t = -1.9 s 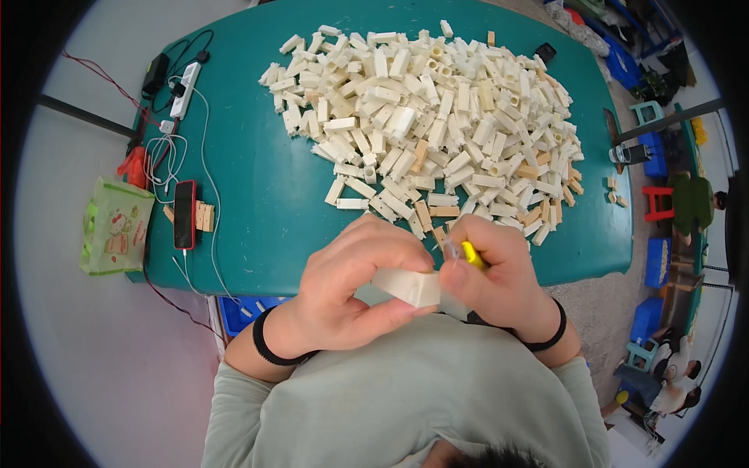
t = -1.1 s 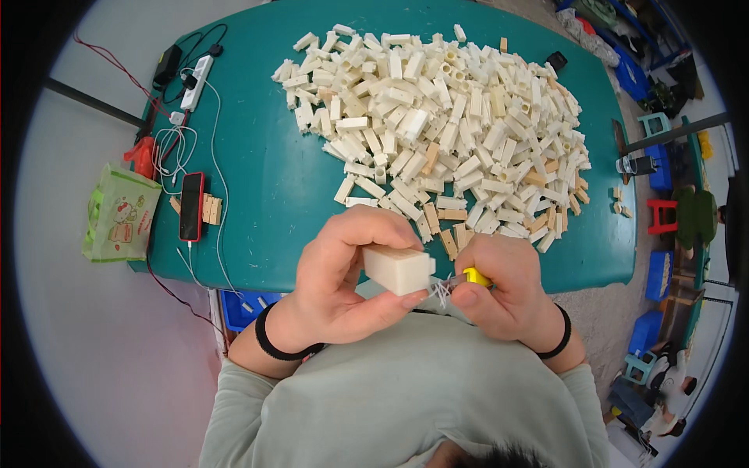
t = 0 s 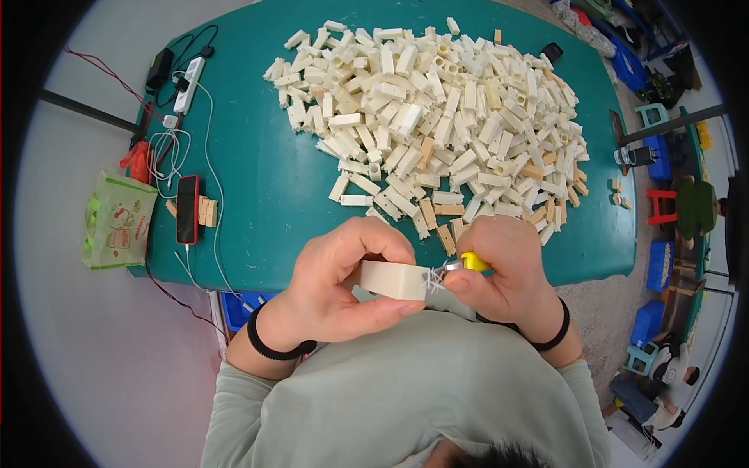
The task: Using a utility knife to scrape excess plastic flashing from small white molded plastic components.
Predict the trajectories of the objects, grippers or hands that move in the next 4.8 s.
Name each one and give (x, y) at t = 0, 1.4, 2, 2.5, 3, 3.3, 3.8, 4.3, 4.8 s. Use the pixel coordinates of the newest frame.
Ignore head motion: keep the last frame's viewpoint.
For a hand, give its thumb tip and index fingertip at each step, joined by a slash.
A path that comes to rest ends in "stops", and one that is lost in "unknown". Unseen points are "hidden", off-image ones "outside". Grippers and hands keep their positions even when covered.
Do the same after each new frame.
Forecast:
yellow utility knife: (469, 261) (476, 254) (472, 239) (474, 224) (489, 224) (484, 233) (494, 254) (481, 253) (489, 245)
cream molded plastic piece: (393, 280) (411, 262) (379, 218) (316, 217) (307, 227) stops
cream molded plastic piece: (376, 215) (376, 215) (376, 215) (376, 215) (384, 214) (413, 207) (412, 265) (414, 271) (426, 276)
left hand: (418, 309)/(403, 263) (403, 301)/(419, 214) (383, 267)/(396, 224) (313, 243)/(316, 224) (375, 225)/(384, 210) (416, 252)/(413, 210) (415, 296)/(420, 207) (416, 310)/(418, 213) (421, 322)/(419, 224)
right hand: (435, 280)/(473, 263) (435, 273)/(438, 254) (433, 253)/(439, 240) (442, 231)/(447, 227) (459, 228)/(466, 229) (448, 243)/(455, 232) (448, 274)/(458, 249) (447, 269)/(474, 252) (449, 262)/(484, 242)

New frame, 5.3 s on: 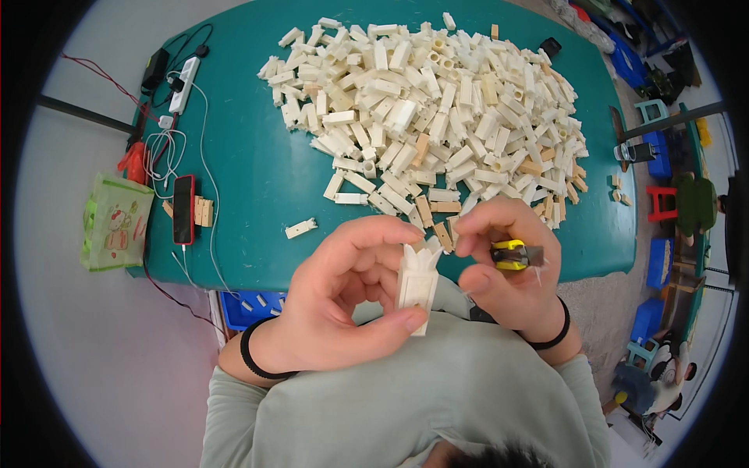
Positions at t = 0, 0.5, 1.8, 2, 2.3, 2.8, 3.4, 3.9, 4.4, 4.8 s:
yellow utility knife: (511, 254) (514, 238) (464, 273) (484, 255) (484, 257) (493, 273) (462, 276) (461, 277) (462, 277) (466, 270)
cream molded plastic piece: (417, 287) (414, 269) (379, 259) (375, 263) (369, 278) (421, 272) (355, 275) (367, 277) (373, 277) (392, 286)
left hand: (418, 320)/(415, 226) (422, 314)/(409, 214) (371, 269)/(397, 250) (368, 272)/(395, 251) (378, 266)/(381, 240) (421, 299)/(424, 238) (404, 292)/(370, 244) (412, 290)/(370, 253) (406, 294)/(372, 259) (414, 307)/(393, 270)
right hand: (457, 275)/(466, 241) (457, 237)/(467, 227) (425, 302)/(453, 276) (434, 276)/(470, 254) (440, 293)/(459, 257) (435, 294)/(449, 252) (434, 298)/(451, 275) (430, 294)/(455, 279) (428, 294)/(461, 281) (430, 288)/(464, 275)

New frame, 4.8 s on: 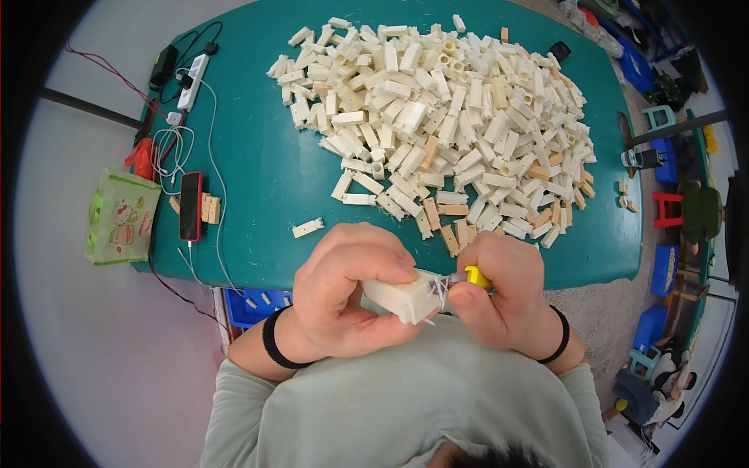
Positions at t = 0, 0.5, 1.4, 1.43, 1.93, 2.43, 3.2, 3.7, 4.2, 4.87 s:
yellow utility knife: (473, 275) (477, 261) (468, 288) (468, 287) (467, 288) (469, 278) (468, 273) (482, 237) (472, 240) (488, 264)
cream molded plastic piece: (401, 295) (414, 288) (341, 312) (345, 306) (366, 292) (377, 290) (374, 288) (387, 282) (364, 242) (382, 281)
left hand: (420, 310)/(400, 274) (427, 300)/(424, 254) (408, 306)/(378, 253) (408, 304)/(377, 253) (412, 305)/(382, 260) (416, 312)/(397, 264) (407, 312)/(399, 269) (415, 318)/(409, 271) (388, 262)/(357, 210) (404, 318)/(413, 229)
right hand: (437, 292)/(470, 280) (443, 287)/(464, 266) (431, 311)/(464, 290) (431, 311)/(465, 291) (431, 312)/(468, 290) (432, 298)/(471, 276) (434, 296)/(474, 272) (453, 253)/(475, 246) (434, 261)/(445, 245) (436, 282)/(434, 258)

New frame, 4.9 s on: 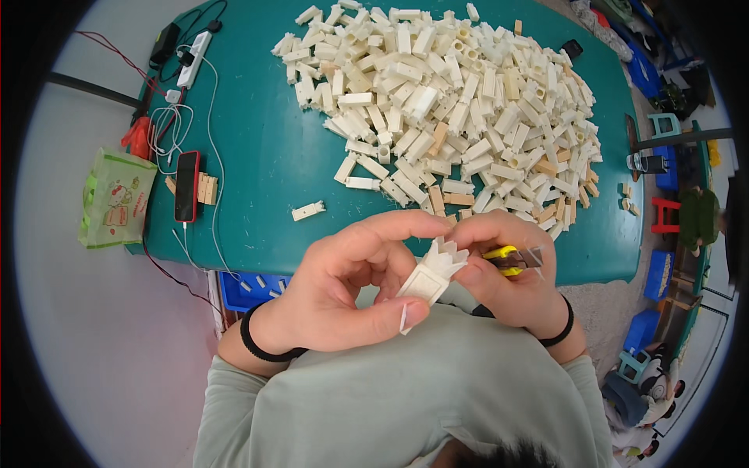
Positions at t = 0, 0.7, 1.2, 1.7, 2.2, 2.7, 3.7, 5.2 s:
yellow utility knife: (507, 259) (514, 223) (524, 218) (509, 253) (519, 273) (506, 267) (508, 275) (507, 295)
cream molded plastic piece: (429, 278) (318, 209) (305, 224) stops
white molded plastic piece: (363, 183) (363, 183) (370, 181) (459, 270) (485, 338) (552, 419) (538, 427) (483, 319)
left hand: (418, 311)/(431, 216) (333, 227)/(324, 209) (364, 191)/(362, 180) (435, 277)/(429, 232) (445, 295)/(431, 244) (438, 313)/(449, 222) (438, 323)/(452, 230) (442, 297)/(428, 249)
right hand: (453, 275)/(451, 248) (476, 224)/(479, 228) (487, 216)/(488, 222) (457, 266)/(466, 240) (463, 278)/(471, 256) (466, 283)/(496, 262) (465, 300)/(501, 262) (467, 324)/(483, 290)

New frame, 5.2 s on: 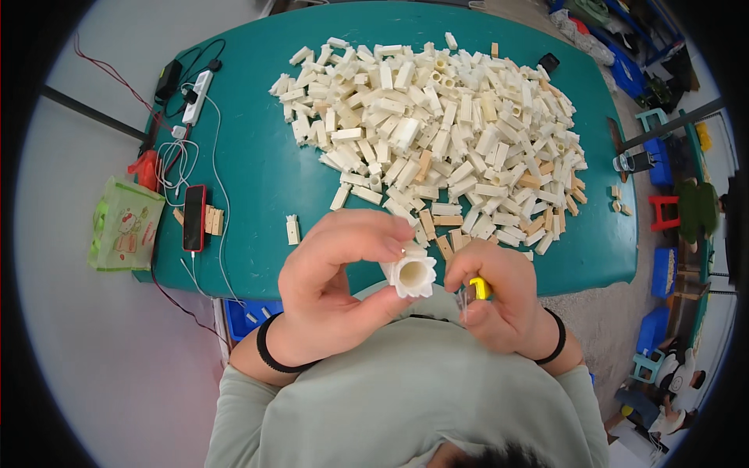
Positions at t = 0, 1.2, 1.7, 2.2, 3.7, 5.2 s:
yellow utility knife: (477, 289) (466, 283) (484, 274) (493, 271) (481, 236) (471, 252)
white molded plastic piece: (408, 269) (404, 281) (409, 279) (408, 255) (305, 231) (305, 231)
white molded plastic piece: (381, 219) (381, 219) (381, 219) (381, 219) (406, 228) (407, 289)
left hand: (417, 293)/(396, 248) (401, 283)/(381, 272) (394, 280)/(374, 272) (383, 266)/(394, 260) (405, 247)/(401, 211) (395, 303)/(412, 227)
right hand: (442, 315)/(457, 288) (430, 308)/(457, 282) (440, 300)/(462, 270) (438, 269)/(441, 261) (448, 246)/(457, 243) (434, 265)/(465, 248)

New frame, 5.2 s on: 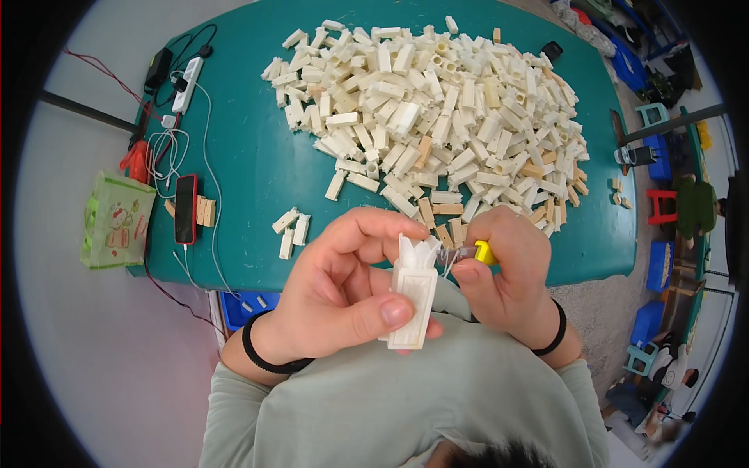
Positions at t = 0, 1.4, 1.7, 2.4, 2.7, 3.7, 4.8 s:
yellow utility knife: (480, 252) (473, 281) (472, 281) (478, 274) (496, 269) (504, 256) (467, 272)
white molded plastic piece: (412, 292) (409, 265) (407, 264) (410, 272) (415, 277) (407, 244) (388, 265)
left hand: (401, 312)/(419, 226) (395, 267)/(393, 241) (393, 275)/(391, 258) (395, 278)/(406, 273) (396, 284)/(410, 273) (415, 256)/(410, 196) (415, 282)/(382, 240)
right hand: (441, 266)/(473, 247) (445, 308)/(459, 282) (443, 306)/(460, 282) (438, 298)/(469, 275) (456, 290)/(483, 260) (442, 272)/(462, 235) (438, 288)/(458, 275)

